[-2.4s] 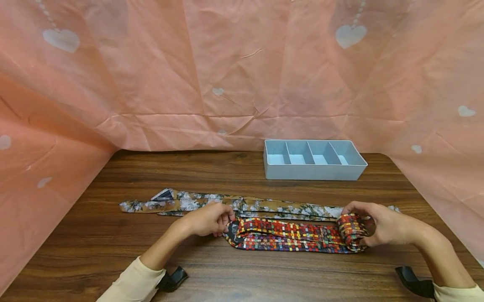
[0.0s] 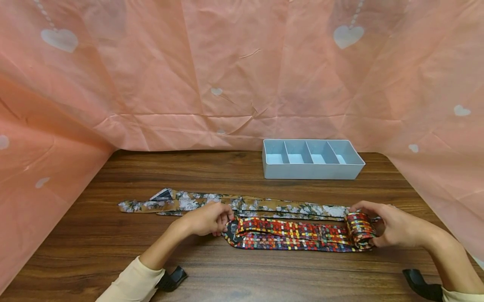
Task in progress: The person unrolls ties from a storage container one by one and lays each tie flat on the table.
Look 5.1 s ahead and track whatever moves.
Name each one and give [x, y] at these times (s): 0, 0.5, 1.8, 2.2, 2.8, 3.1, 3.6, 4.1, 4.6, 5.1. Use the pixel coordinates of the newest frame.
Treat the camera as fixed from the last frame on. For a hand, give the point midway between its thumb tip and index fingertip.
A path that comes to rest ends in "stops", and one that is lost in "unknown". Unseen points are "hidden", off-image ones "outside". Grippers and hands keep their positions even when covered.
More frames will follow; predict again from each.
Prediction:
red multicolored checkered tie: [301, 235] [302, 235] [304, 235] [304, 236] [305, 236] [305, 236] [305, 238] [274, 237] [230, 229] [198, 228]
left hand: [233, 225] [233, 225] [233, 226] [234, 226] [232, 225] [231, 224] [226, 222] [197, 216] [156, 208] [127, 204]
right hand: [362, 229] [361, 229] [372, 227] [372, 229] [372, 228] [372, 229] [376, 225] [347, 220] [303, 216] [273, 215]

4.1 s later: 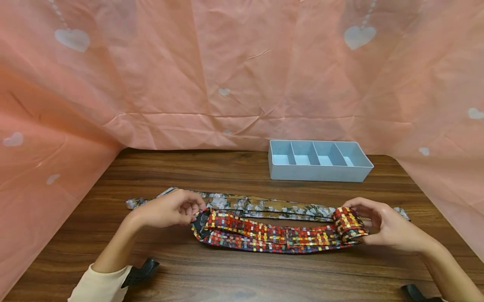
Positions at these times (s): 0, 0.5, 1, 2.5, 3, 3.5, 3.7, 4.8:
red multicolored checkered tie: [280, 238] [235, 229] [204, 227] [199, 228] [200, 228] [203, 228] stops
left hand: [202, 215] [162, 206] [134, 202] [129, 217] stops
right hand: [354, 223] [309, 217] [278, 216] [270, 220] [275, 220] [279, 219] stops

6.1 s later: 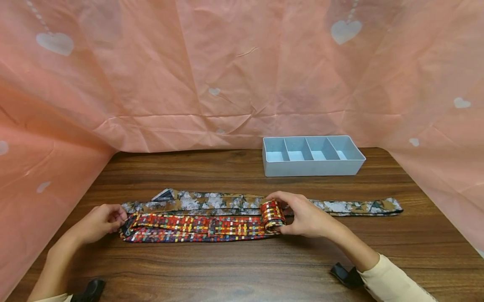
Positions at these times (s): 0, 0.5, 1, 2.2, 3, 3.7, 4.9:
red multicolored checkered tie: [203, 228] [203, 229] [206, 228] [210, 228] [213, 228] stops
right hand: [276, 214] [277, 213] [285, 214] [293, 216] [299, 219] [298, 219] [300, 214]

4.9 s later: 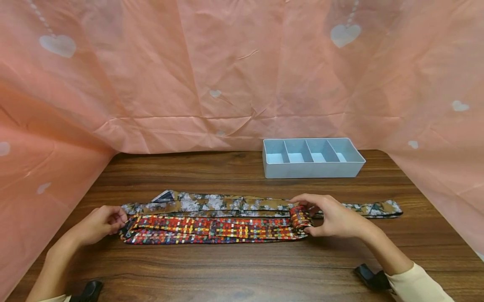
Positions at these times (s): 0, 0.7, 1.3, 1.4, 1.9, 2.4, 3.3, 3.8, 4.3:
red multicolored checkered tie: [216, 230] [218, 230] [220, 230] [221, 230] [221, 230] [221, 229] [223, 230] stops
right hand: [301, 216] [306, 216] [310, 218] [311, 218] [313, 219] [313, 222] [315, 221] [320, 219] [324, 219]

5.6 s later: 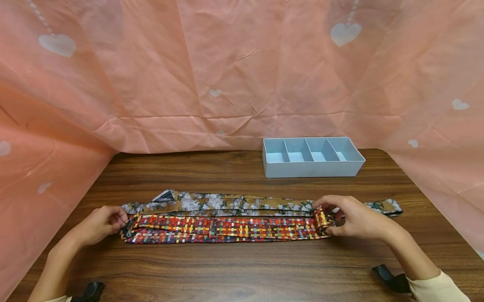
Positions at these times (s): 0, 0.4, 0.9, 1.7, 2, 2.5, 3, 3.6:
red multicolored checkered tie: [228, 229] [229, 228] [232, 229] [238, 229] [240, 229] [244, 229] [245, 229] [251, 229]
right hand: [323, 219] [329, 218] [335, 216] [346, 217] [348, 218] [353, 220] [355, 225] [376, 214]

